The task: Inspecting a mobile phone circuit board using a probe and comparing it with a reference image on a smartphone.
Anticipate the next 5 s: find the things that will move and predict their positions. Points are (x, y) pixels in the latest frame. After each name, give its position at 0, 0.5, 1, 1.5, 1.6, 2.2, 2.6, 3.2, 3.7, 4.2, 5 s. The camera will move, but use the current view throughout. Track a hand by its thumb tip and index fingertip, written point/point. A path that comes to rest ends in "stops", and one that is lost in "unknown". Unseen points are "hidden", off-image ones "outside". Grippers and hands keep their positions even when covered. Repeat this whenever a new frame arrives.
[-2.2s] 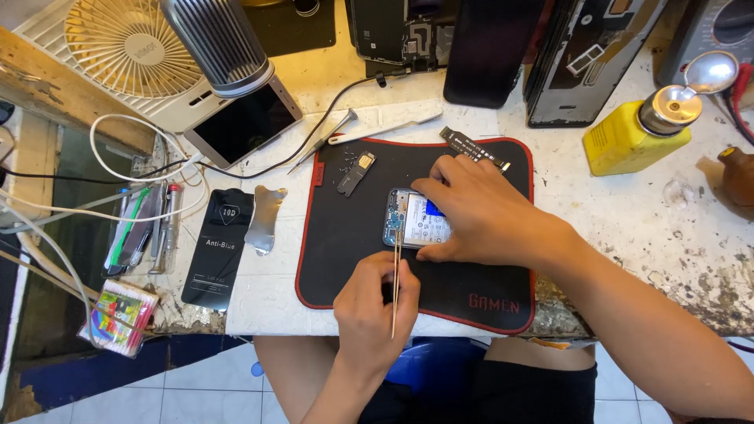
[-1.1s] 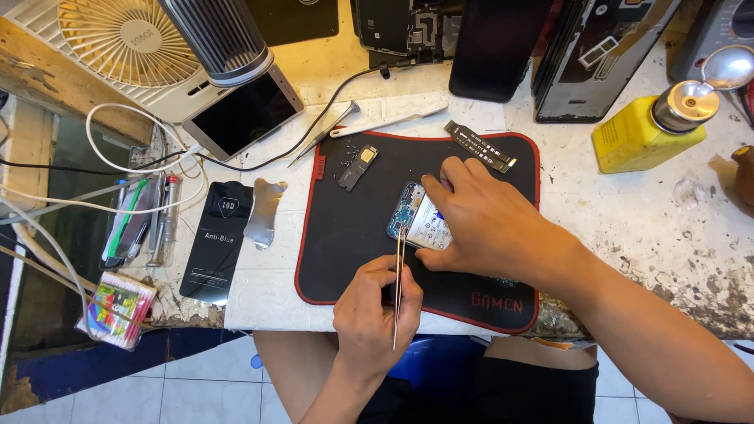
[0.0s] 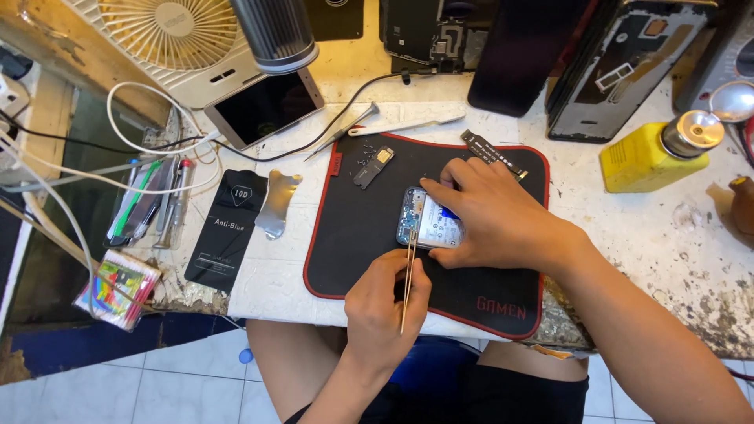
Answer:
left hand: (416, 265)/(410, 268) (413, 263)/(408, 271) (409, 263)/(404, 285) (411, 264)/(407, 286) (411, 264)/(405, 288) (411, 264)/(405, 290) (411, 264)/(405, 290) (410, 264)/(407, 282) (412, 263)/(409, 277) (412, 262)/(407, 280) (416, 266)/(414, 260)

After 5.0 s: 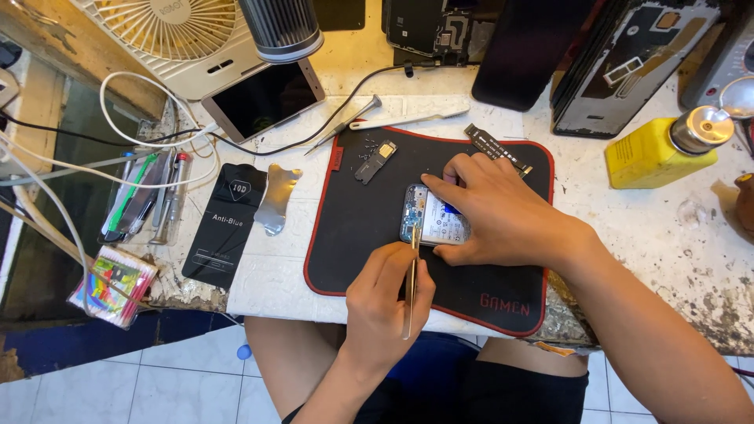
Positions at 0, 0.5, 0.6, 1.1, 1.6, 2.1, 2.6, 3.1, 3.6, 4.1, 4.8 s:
metal tweezers: (411, 283) (399, 274) (398, 269) (399, 259) (400, 261) (398, 259) (397, 258) (390, 260) stops
left hand: (420, 263)/(417, 257) (411, 259)/(403, 257) (412, 256)/(406, 250) (413, 244)/(409, 242) (412, 243)/(414, 241) (411, 243)/(413, 237) (411, 241)/(415, 237) (407, 238)/(411, 235) stops
right hand: (438, 254)/(423, 180) (419, 246)/(432, 169) (416, 246)/(437, 175) (420, 242)/(440, 172) stops

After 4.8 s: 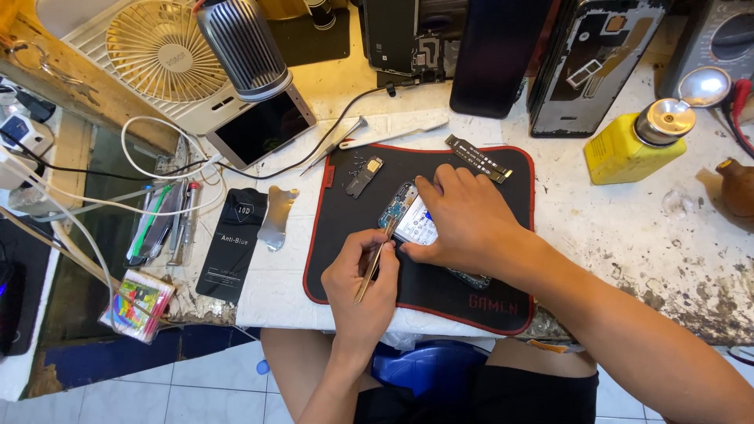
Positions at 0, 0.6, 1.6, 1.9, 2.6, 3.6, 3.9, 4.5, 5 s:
metal tweezers: (373, 264) (373, 266) (365, 272) (364, 273) (373, 274) (376, 272) (377, 269) (365, 276) (349, 265)
opened phone with exposed battery and circuit board: (422, 223) (422, 222) (415, 225) (410, 226) (411, 226) (411, 226) (411, 227) (430, 233) (438, 234)
left hand: (388, 245)/(389, 241) (385, 248)/(389, 240) (377, 255)/(378, 246) (377, 256)/(375, 247) (384, 259)/(382, 250) (387, 257)/(384, 249) (389, 254)/(386, 244) (382, 262)/(374, 247) (377, 261)/(378, 246)
right hand: (408, 248)/(423, 182) (405, 250)/(421, 184) (407, 252)/(415, 175) (404, 249)/(412, 178) (405, 251)/(414, 177) (404, 252)/(416, 178) (401, 253)/(415, 178) (421, 266)/(406, 194) (427, 270)/(403, 200)

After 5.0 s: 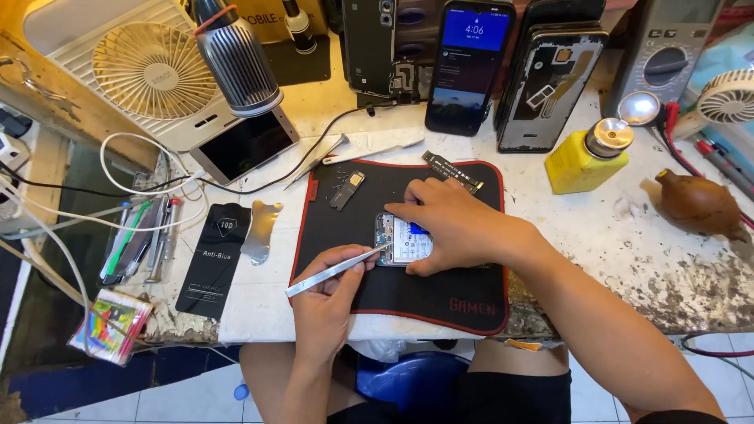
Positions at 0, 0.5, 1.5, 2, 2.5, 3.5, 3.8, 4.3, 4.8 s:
metal tweezers: (336, 270) (343, 246) (337, 244) (334, 244) (330, 241) (336, 245) (336, 245) (335, 245) (330, 251)
left hand: (362, 265)/(363, 251) (366, 248)/(373, 240) (363, 244)/(366, 239) (358, 244)/(362, 239) (357, 244)/(359, 241) (361, 247)/(363, 242) (361, 248)/(363, 244) (359, 249)/(362, 244) (351, 245)/(363, 230)
right hand: (409, 274)/(385, 209) (408, 274)/(393, 209) (408, 275)/(393, 209) (408, 274)/(393, 210) (407, 274)/(391, 210) (407, 275)/(391, 211) (407, 275)/(391, 211) (406, 274)/(391, 209) (436, 157)/(444, 117)

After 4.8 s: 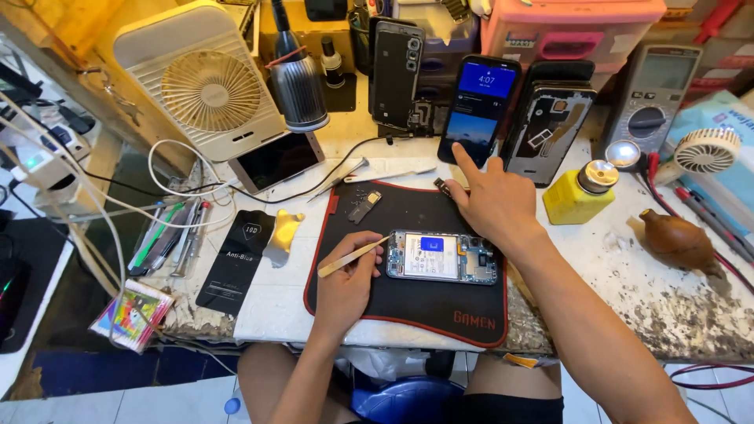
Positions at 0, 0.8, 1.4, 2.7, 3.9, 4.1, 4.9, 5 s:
metal tweezers: (352, 256) (356, 259) (353, 260) (610, 356) (366, 277) stops
left hand: (371, 252)/(383, 239) (374, 255)/(388, 241) (372, 253)/(386, 243) (623, 365)/(648, 364) (391, 266)/(402, 252) (386, 267)/(395, 253) (365, 281)/(377, 260) (366, 280)/(377, 260)
right hand: (448, 182)/(457, 149) (462, 166)/(472, 133) (450, 168)/(475, 128) (685, 257)/(752, 218) (456, 188)/(479, 150) (455, 188)/(477, 152) (489, 112)/(540, 46) (485, 122)/(531, 56)

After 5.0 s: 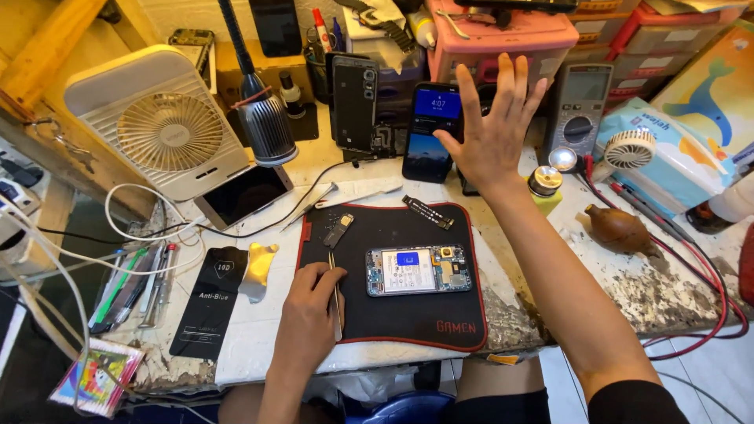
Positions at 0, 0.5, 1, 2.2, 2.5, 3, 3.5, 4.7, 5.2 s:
black smartphone with blue lock screen: (432, 132) (432, 132) (433, 129) (415, 140) (417, 142) (417, 142) (387, 131) (386, 127) (403, 142)
black flex cable with white print: (428, 212) (428, 212) (428, 212) (428, 212) (428, 212) (428, 212) (428, 212) (458, 122) (426, 151)
left hand: (334, 289)/(343, 268) (318, 295)/(339, 257) (419, 125)/(400, 114) (405, 205)/(381, 118) (405, 208)/(382, 121) (406, 208)/(385, 121) (385, 192)/(357, 114) (387, 188)/(351, 111) (398, 193)/(375, 119)
right hand: (430, 130)/(459, 68) (427, 159)/(441, 95) (477, 132)/(497, 92) (464, 150)/(418, 131) (470, 149)/(419, 128) (471, 146)/(413, 132) (445, 161)/(437, 160) (463, 134)/(465, 133) (433, 162)/(434, 158)

